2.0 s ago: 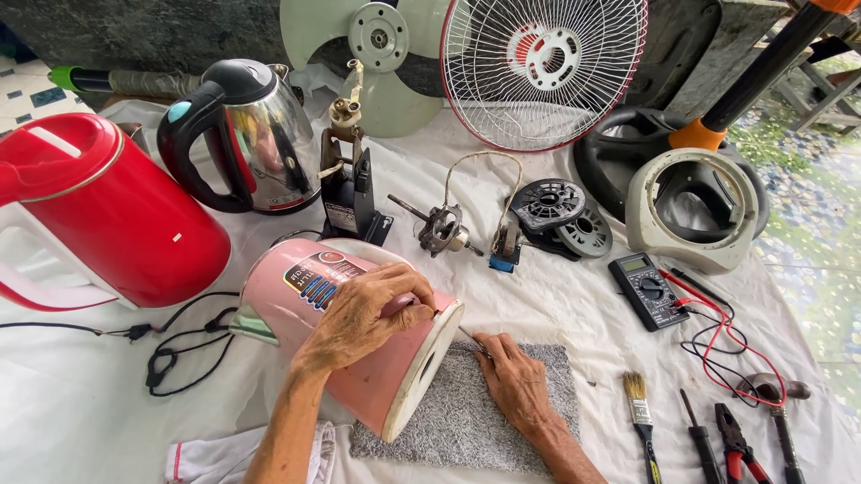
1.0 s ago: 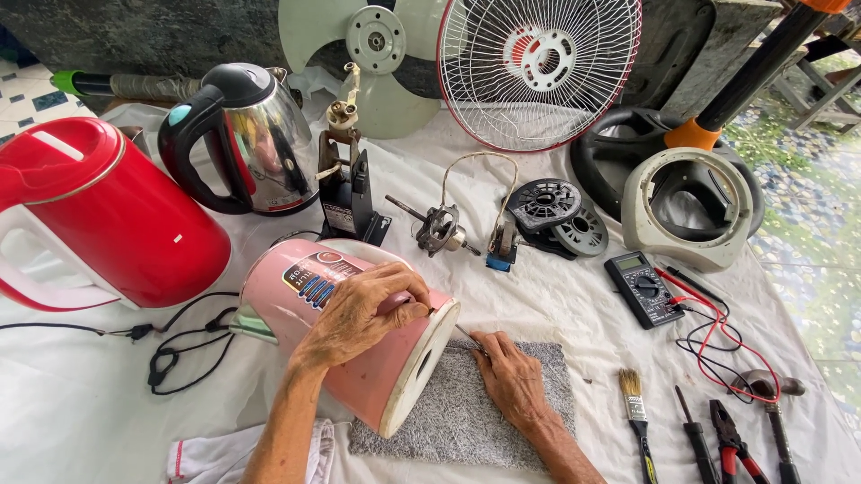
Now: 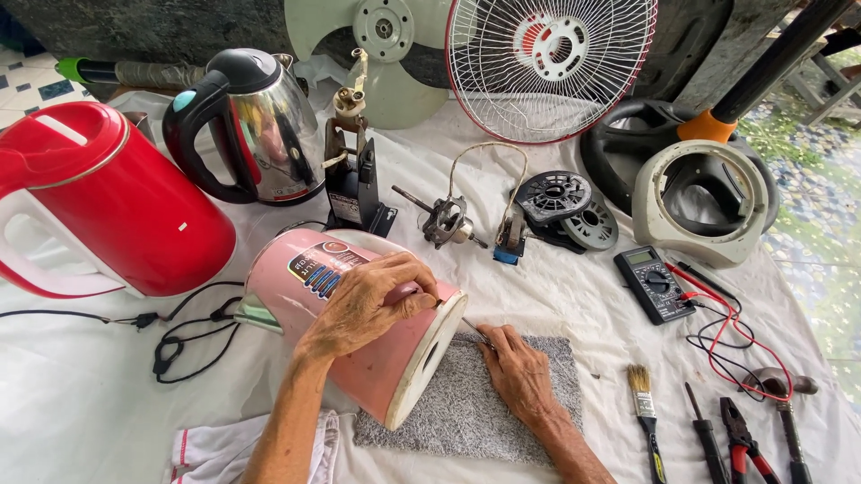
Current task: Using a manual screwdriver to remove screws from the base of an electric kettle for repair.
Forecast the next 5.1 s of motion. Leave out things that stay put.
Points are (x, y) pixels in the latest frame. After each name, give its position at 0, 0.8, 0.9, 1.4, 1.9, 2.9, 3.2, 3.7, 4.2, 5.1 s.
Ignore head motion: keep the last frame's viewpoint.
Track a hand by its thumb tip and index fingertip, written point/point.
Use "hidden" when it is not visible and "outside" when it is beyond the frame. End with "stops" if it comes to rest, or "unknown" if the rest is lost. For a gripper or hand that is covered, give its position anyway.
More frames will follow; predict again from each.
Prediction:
pink electric kettle: (354, 327) (353, 318) (353, 318) (357, 317) (361, 316) (374, 315) (373, 310) (371, 308) (369, 308) (362, 306)
slim metal screwdriver: (482, 336) (503, 392) (485, 398) (465, 393) (464, 393) (462, 380) (465, 382) (465, 382) (462, 375) (454, 382)
left hand: (435, 297)/(432, 299) (437, 285)/(430, 286) (436, 285)/(430, 286) (434, 284)/(428, 288) (438, 284)/(430, 287) (446, 288)/(450, 287) (449, 287)/(446, 289) (447, 284)/(446, 287) (447, 285)/(446, 286) (447, 287)/(438, 291)
right hand: (481, 344)/(480, 326) (495, 389)/(489, 374) (478, 403)/(472, 385) (465, 400)/(461, 384) (466, 398)/(462, 385) (476, 391)/(474, 385) (468, 390)/(472, 385) (467, 386)/(470, 386) (468, 385)/(468, 378) (457, 387)/(459, 395)

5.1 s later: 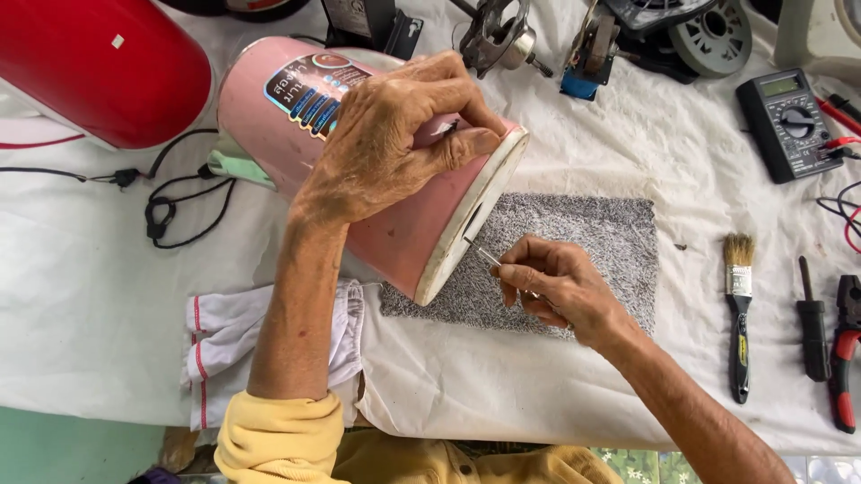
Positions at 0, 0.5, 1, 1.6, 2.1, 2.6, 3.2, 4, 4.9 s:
pink electric kettle: (369, 165) (363, 165) (360, 168) (358, 170) (357, 172) (373, 172) (400, 179) (403, 180) (367, 181)
slim metal screwdriver: (498, 265) (502, 254) (510, 259) (498, 248) (496, 260) (487, 257) (502, 260) (540, 212) (535, 217)
left hand: (504, 132)/(487, 140) (504, 134)/(486, 136) (499, 129)/(483, 136) (494, 133)/(481, 139) (493, 134)/(479, 140) (509, 138)/(498, 139) (506, 136)/(502, 131) (504, 136)/(502, 131) (489, 143)/(481, 148)
right hand: (502, 271)/(503, 279) (508, 253)/(510, 255) (504, 263)/(504, 254) (504, 248)/(506, 249) (489, 269)/(492, 256) (483, 263)/(486, 270) (500, 264)/(494, 258) (539, 230)/(541, 204) (541, 234)/(539, 210)

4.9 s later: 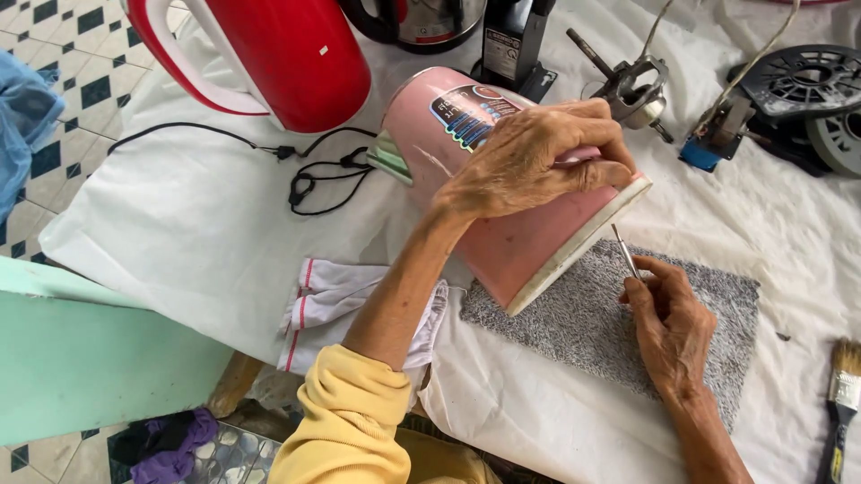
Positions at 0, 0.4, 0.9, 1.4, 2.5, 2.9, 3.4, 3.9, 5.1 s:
pink electric kettle: (506, 186) (513, 183) (531, 185) (536, 186) (534, 189) (532, 187) (515, 187) (529, 189) (562, 193)
slim metal screwdriver: (631, 263) (785, 283) (811, 354) (651, 342) (605, 311) (598, 308) (595, 306) (595, 305) (628, 274)
left hand: (627, 175)/(615, 179) (624, 170)/(635, 169) (627, 166)/(628, 166) (625, 165)/(626, 166) (637, 168)/(636, 165) (641, 166)/(636, 168) (627, 168)/(629, 173) (640, 168)/(635, 173) (633, 165)/(637, 169)
right hand: (634, 281)/(637, 259) (763, 275)/(777, 261) (786, 352)/(792, 341) (638, 340)/(642, 328) (602, 323)/(603, 297) (598, 319)/(596, 294) (594, 322)/(594, 295) (597, 319)/(593, 293) (631, 298)/(637, 265)

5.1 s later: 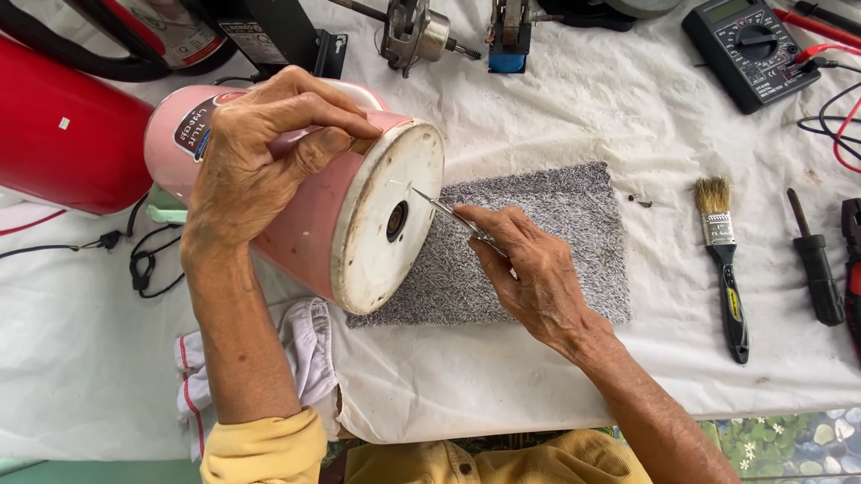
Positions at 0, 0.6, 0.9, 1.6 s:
pink electric kettle: (301, 191) (292, 194) (272, 199) (245, 207)
slim metal screwdriver: (461, 221) (463, 221) (499, 204) (384, 148)
left hand: (354, 129)/(372, 128) (354, 133)/(370, 126) (347, 136)/(370, 130) (299, 104)/(306, 37)
right hand: (477, 241)/(462, 210) (473, 240)/(462, 210) (480, 233)/(482, 203) (370, 174)/(352, 146)

